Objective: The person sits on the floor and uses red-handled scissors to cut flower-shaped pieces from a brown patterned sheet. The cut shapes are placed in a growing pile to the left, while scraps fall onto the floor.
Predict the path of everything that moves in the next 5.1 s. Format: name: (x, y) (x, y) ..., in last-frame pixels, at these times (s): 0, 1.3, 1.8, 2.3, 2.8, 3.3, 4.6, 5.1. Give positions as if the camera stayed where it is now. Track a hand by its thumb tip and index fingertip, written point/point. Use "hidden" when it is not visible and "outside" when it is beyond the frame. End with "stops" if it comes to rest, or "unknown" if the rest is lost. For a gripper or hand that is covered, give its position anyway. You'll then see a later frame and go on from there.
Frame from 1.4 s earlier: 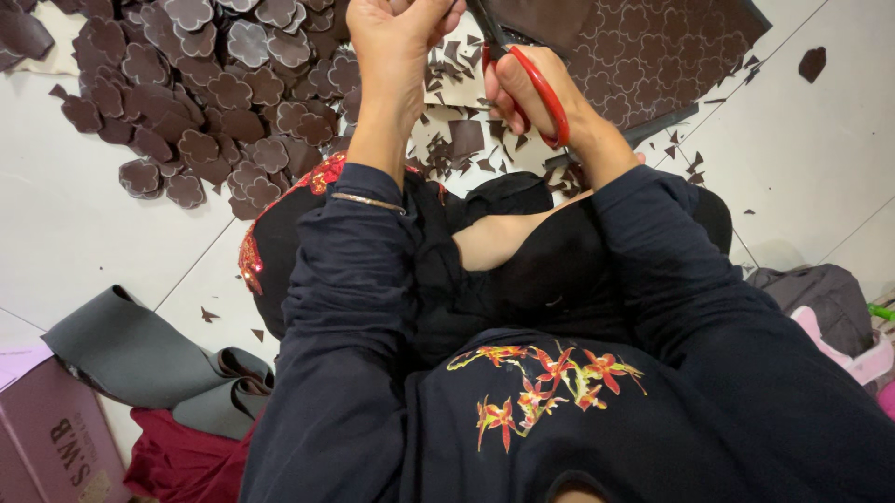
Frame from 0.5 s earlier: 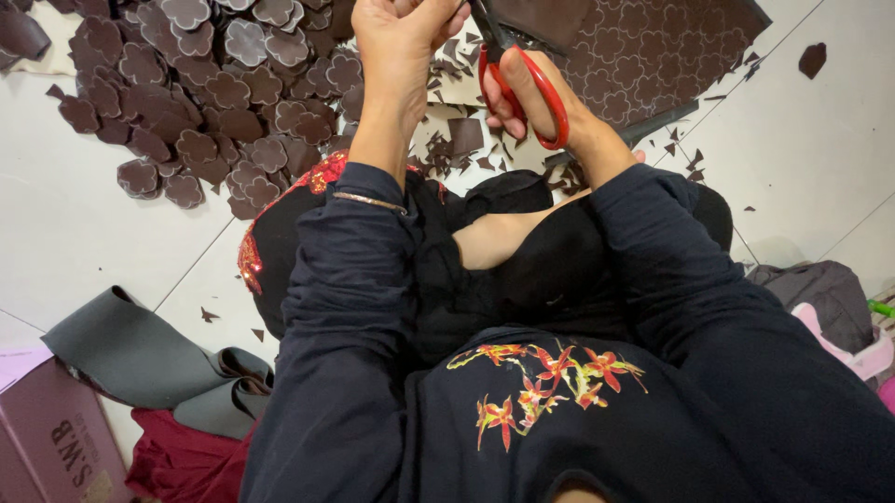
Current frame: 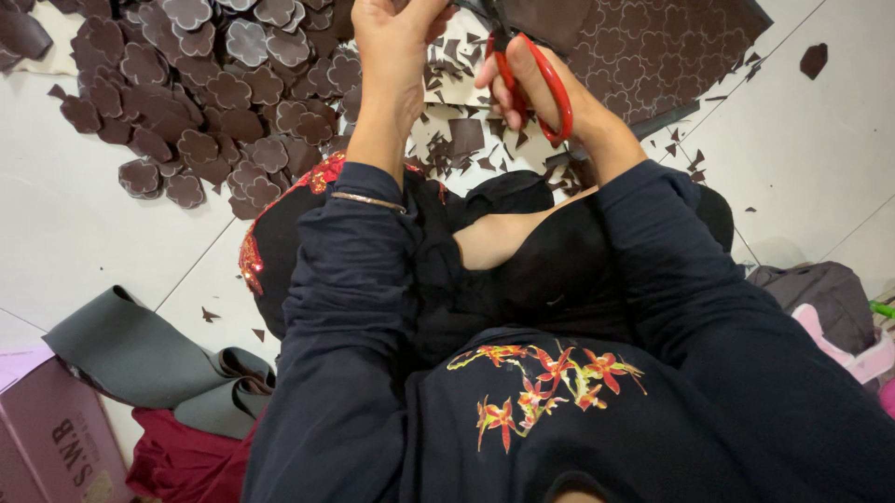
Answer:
red-handled scissors: (515, 59) (517, 61) (531, 44) (560, 39) (532, 43) (524, 55) (522, 60) (531, 52)
small brown flower-shaped piece: (467, 4) hidden (476, 12) (499, 18) (482, 20) (467, 9) stops
left hand: outside outside/(446, 1) outside (468, 6)/(477, 10) outside outside outside/(456, 2) outside/(448, 2)
right hand: (523, 48)/(490, 92) (536, 57)/(509, 102) (515, 37)/(494, 51) (527, 20)/(532, 40) (498, 45)/(498, 52) (512, 49)/(485, 71) (527, 51)/(498, 95) (519, 47)/(498, 72)

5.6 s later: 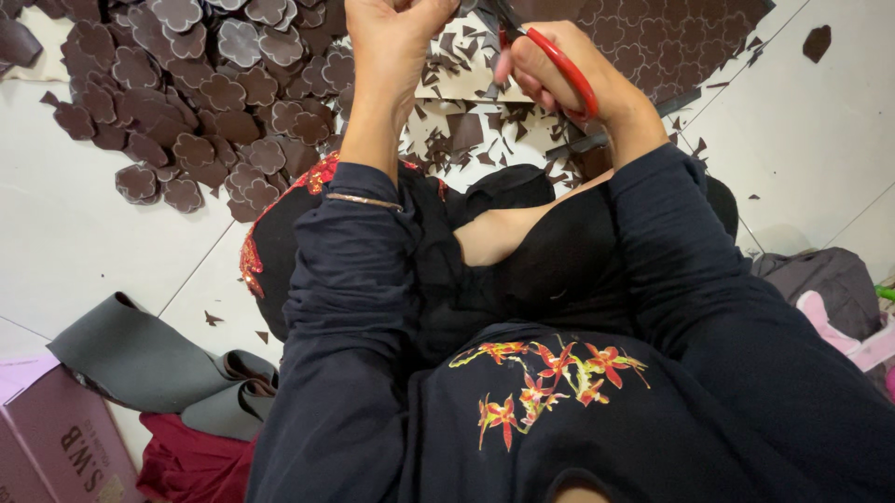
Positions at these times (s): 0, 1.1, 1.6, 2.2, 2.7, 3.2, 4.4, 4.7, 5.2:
red-handled scissors: (529, 45) (517, 50) (515, 53) (513, 58) (523, 38) (520, 68) (559, 31) stops
small brown flower-shaped piece: (463, 6) (456, 7) (458, 9) (459, 13) (444, 10) (440, 3) (495, 18) stops
left hand: outside/(435, 10) outside outside outside outside outside (478, 9)/(476, 14) (470, 3)/(474, 12) (463, 4)/(472, 9)
right hand: (507, 44)/(505, 78) (504, 54)/(484, 73) (514, 41)/(495, 85) (530, 45)/(504, 99) (494, 41)/(495, 48) (504, 89)/(541, 79) (510, 20)/(520, 8) stops

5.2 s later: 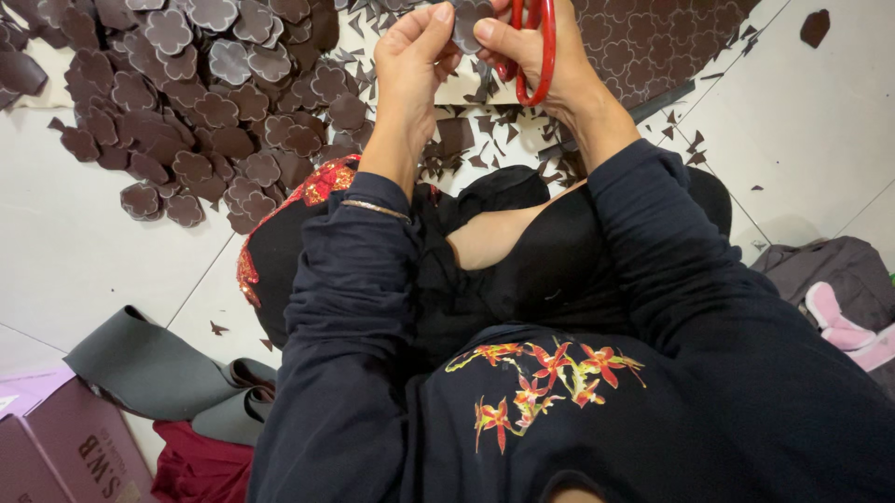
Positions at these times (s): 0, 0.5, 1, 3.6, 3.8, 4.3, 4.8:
red-handled scissors: (534, 35) (549, 32) (540, 33) hidden (613, 8) hidden hidden
brown flower-patterned sheet: hidden hidden hidden (482, 38) (481, 32) (515, 45) (416, 7)
left hand: (444, 12)/(453, 15) outside/(417, 1) (439, 4)/(454, 16) outside outside (462, 87)/(478, 54) outside
right hand: (483, 26)/(498, 9) (497, 14)/(509, 8) (491, 25)/(499, 9) unknown

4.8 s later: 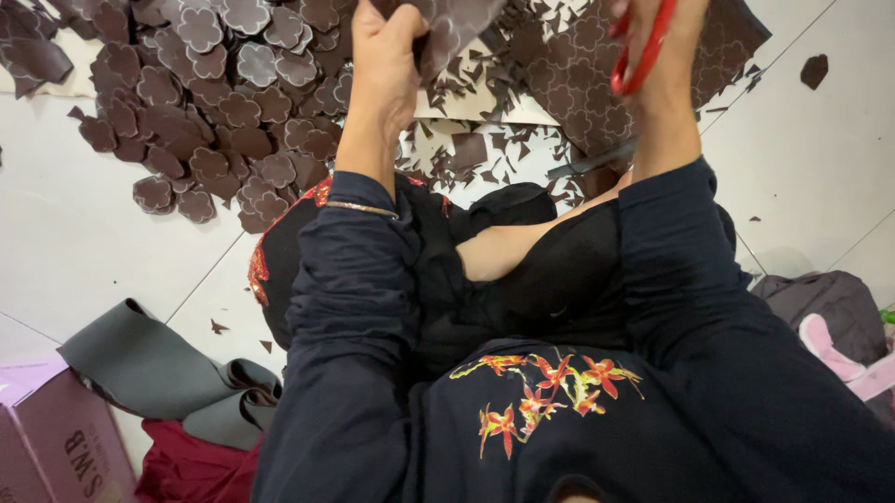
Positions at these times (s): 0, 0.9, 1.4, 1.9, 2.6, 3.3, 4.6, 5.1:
red-handled scissors: hidden (507, 101) (506, 97) (507, 94) (535, 75) (497, 102) (502, 99) (503, 97)
brown flower-patterned sheet: (447, 25) (443, 29) (446, 35) (436, 36) (438, 36) (315, 52) (340, 64) (341, 63)
left hand: (424, 17)/(419, 13) (428, 7)/(423, 6) (430, 13)/(426, 29) (434, 14)/(426, 18) (426, 54)/(432, 31) (403, 17)/(423, 8) (442, 30)/(457, 12) (440, 23)/(453, 15)

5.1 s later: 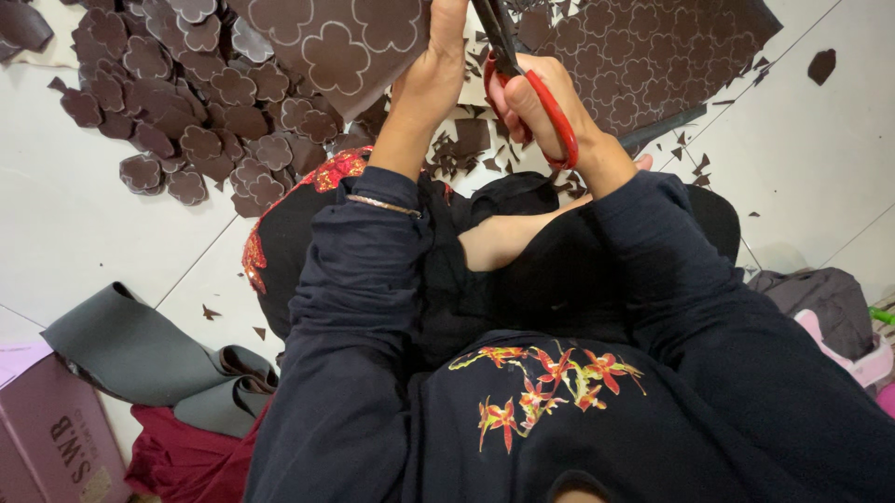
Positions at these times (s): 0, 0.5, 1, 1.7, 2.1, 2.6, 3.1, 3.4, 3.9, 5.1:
red-handled scissors: (515, 81) (515, 73) (519, 75) (520, 74) (521, 85) (557, 78) (549, 83) (536, 82) (529, 84) (528, 67)
brown flower-patterned sheet: (343, 39) (343, 35) (345, 35) (338, 31) (286, 23) (379, 1) (429, 18) (444, 23) (440, 22) (463, 26)
left hand: (449, 0)/outside outside outside outside outside/(398, 8) (423, 2)/outside outside (444, 14)/(438, 11) (442, 9)/(431, 18) outside/(398, 2)
right hand: (524, 91)/(512, 113) (518, 83)/(507, 107) (521, 82)/(521, 111) (516, 82)/(524, 112) (512, 104)/(509, 113) (554, 89)/(544, 115) (557, 98)/(542, 130) (555, 103)/(528, 124) (553, 107)/(532, 121) (534, 86)/(526, 102)

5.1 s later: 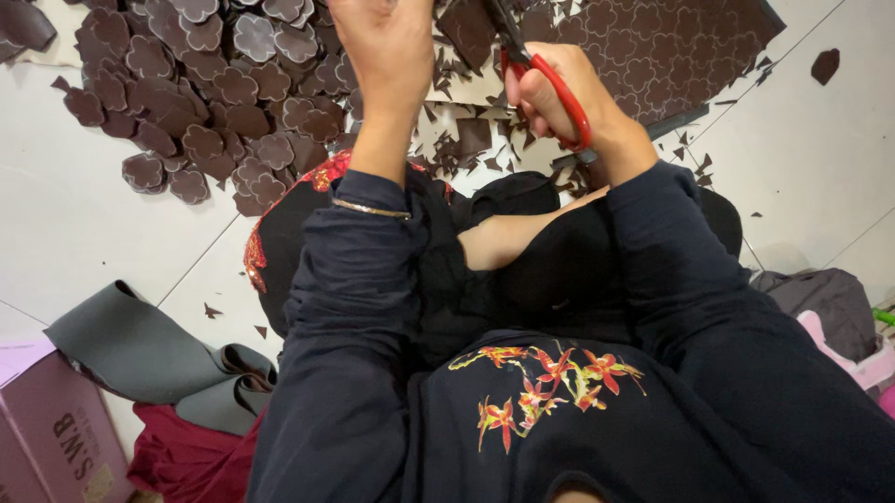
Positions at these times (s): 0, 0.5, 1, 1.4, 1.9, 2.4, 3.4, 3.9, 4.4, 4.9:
red-handled scissors: (529, 67) (521, 73) (567, 72) (543, 73) (529, 72) (530, 83) (525, 73) (523, 73) (550, 74) (536, 76)
brown flower-patterned sheet: (464, 25) (473, 17) (463, 17) (455, 17) outside outside (397, 13) outside outside (453, 12)
right hand: (535, 86)/(526, 102) (519, 82)/(500, 106) (595, 76)/(541, 122) (536, 82)/(527, 116) (514, 83)/(516, 106) (511, 104)/(540, 124) (503, 102)/(535, 101) (518, 70)/(518, 69) (535, 83)/(535, 120) (544, 78)/(526, 128)

